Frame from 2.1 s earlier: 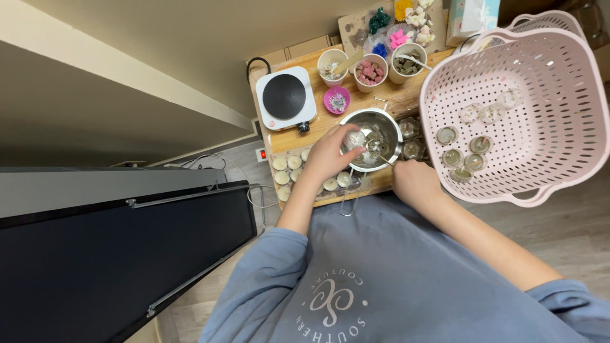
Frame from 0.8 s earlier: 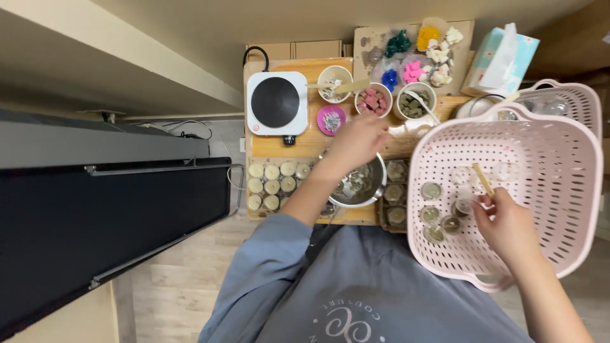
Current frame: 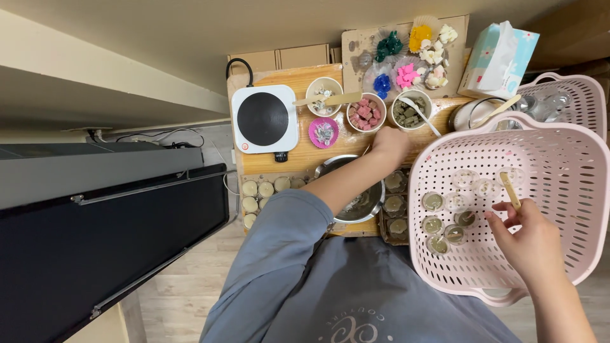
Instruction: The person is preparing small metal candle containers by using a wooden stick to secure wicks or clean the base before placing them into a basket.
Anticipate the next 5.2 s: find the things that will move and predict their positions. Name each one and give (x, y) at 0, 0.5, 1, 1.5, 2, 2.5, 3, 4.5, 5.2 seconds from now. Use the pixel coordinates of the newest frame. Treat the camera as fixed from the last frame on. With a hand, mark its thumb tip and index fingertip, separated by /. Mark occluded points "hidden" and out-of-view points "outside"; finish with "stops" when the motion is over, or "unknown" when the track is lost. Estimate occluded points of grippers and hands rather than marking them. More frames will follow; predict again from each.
wooden stick: (510, 191) (513, 191) (517, 187) (514, 189) (533, 183) (534, 192) (524, 187) (343, 211) (344, 204)
tealight cup with gray-green wax residue: (432, 201) (432, 201) (432, 201) (432, 201) (432, 201) (438, 207) (446, 216) (330, 208) (332, 205)
left hand: (396, 148)/(397, 149) (389, 149)/(392, 150) (373, 164)/(370, 155) (347, 197)/(340, 192) (407, 210)/(399, 200) (428, 190)/(430, 186) (449, 227)/(444, 202) (339, 205)/(336, 197) (340, 204)/(338, 193)
right hand: (489, 216)/(514, 225) (491, 215)/(517, 228) (494, 213)/(520, 225) (491, 215)/(521, 228) (523, 206)/(528, 218) (537, 210)/(523, 225) (536, 206)/(519, 220) (357, 222)/(356, 220) (357, 210)/(357, 224)

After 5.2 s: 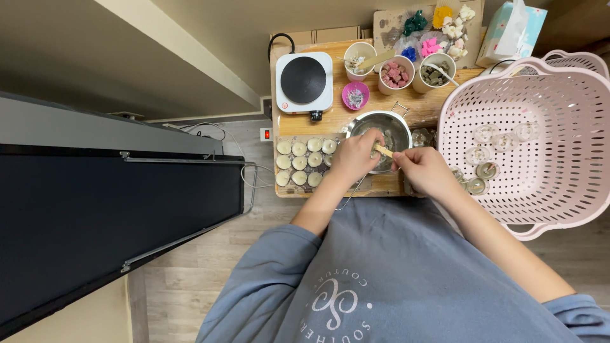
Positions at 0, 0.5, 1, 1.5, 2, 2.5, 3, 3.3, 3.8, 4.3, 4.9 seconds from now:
wooden stick: (384, 151) (383, 152) (381, 149) (374, 153) (372, 150) (372, 145) (385, 145) (380, 147) (378, 146) (379, 138) (389, 134)
tealight cup with gray-green wax residue: (375, 149) (376, 150) (369, 146) (368, 151) (369, 148) (370, 145) (376, 142) (375, 143) (373, 146) (375, 140) (370, 133)
left hand: (379, 153)/(380, 140) (382, 153)/(384, 144) (373, 151)/(374, 139) (371, 157)/(373, 146) (373, 153)/(372, 145) (379, 146)/(375, 139) (373, 145)/(377, 135) (374, 147)/(378, 138) (378, 153)/(377, 142) (385, 150)/(380, 139) (360, 135)/(366, 119)
right hand: (398, 154)/(396, 170) (393, 157)/(390, 170) (391, 151)/(391, 163) (383, 156)/(384, 168) (379, 154)/(378, 168) (380, 148)/(382, 166) (395, 151)/(396, 150) (389, 152)/(389, 158) (387, 150)/(383, 160) (386, 142)/(387, 149) (406, 148)/(398, 137)

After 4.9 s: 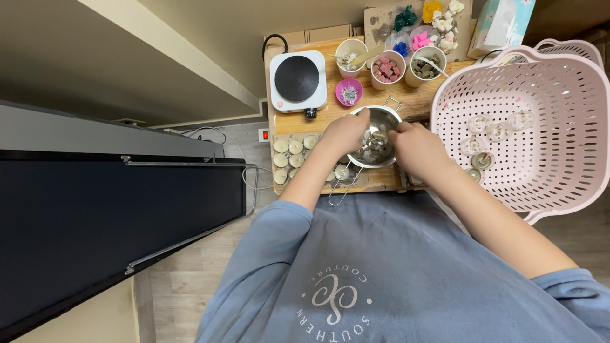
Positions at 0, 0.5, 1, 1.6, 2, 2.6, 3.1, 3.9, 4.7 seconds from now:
wooden stick: (383, 134) (377, 130) (374, 143) (369, 145) (374, 142) (378, 141) (373, 147) (380, 146) (379, 138)
left hand: (356, 137)/(360, 121) (364, 145)/(374, 128) (361, 145)/(373, 137) (367, 143)/(369, 133) (357, 131)/(359, 124) (377, 146)/(378, 130) (374, 147)/(377, 134) (386, 149)/(377, 134) (363, 141)/(364, 123)
right hand: (400, 148)/(392, 137) (391, 139)/(393, 137) (383, 147)/(382, 143) (380, 149)/(374, 155) (384, 152)/(375, 155) (392, 148)/(391, 147) (383, 154)/(380, 156) (383, 149)/(381, 152) (398, 150)/(393, 141)

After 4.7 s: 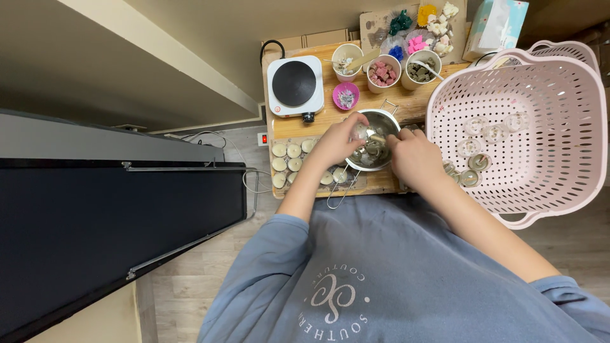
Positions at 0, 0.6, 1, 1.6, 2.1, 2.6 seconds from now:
wooden stick: (377, 138) (371, 132) (367, 145) (380, 133) (405, 125) (436, 115)
tealight cup with gray-green wax residue: (359, 132) (363, 138) (362, 138) (351, 127) (344, 124) (381, 127)
left hand: (362, 142)/(363, 124) (364, 147)/(369, 131) (364, 147)/(371, 133) (350, 139)/(357, 116) (358, 136)/(347, 114) (389, 134)/(381, 109)
right hand: (396, 150)/(391, 141) (391, 144)/(388, 137) (381, 149)/(380, 150) (394, 147)/(393, 140) (392, 168)/(393, 170) (458, 128)/(454, 129)

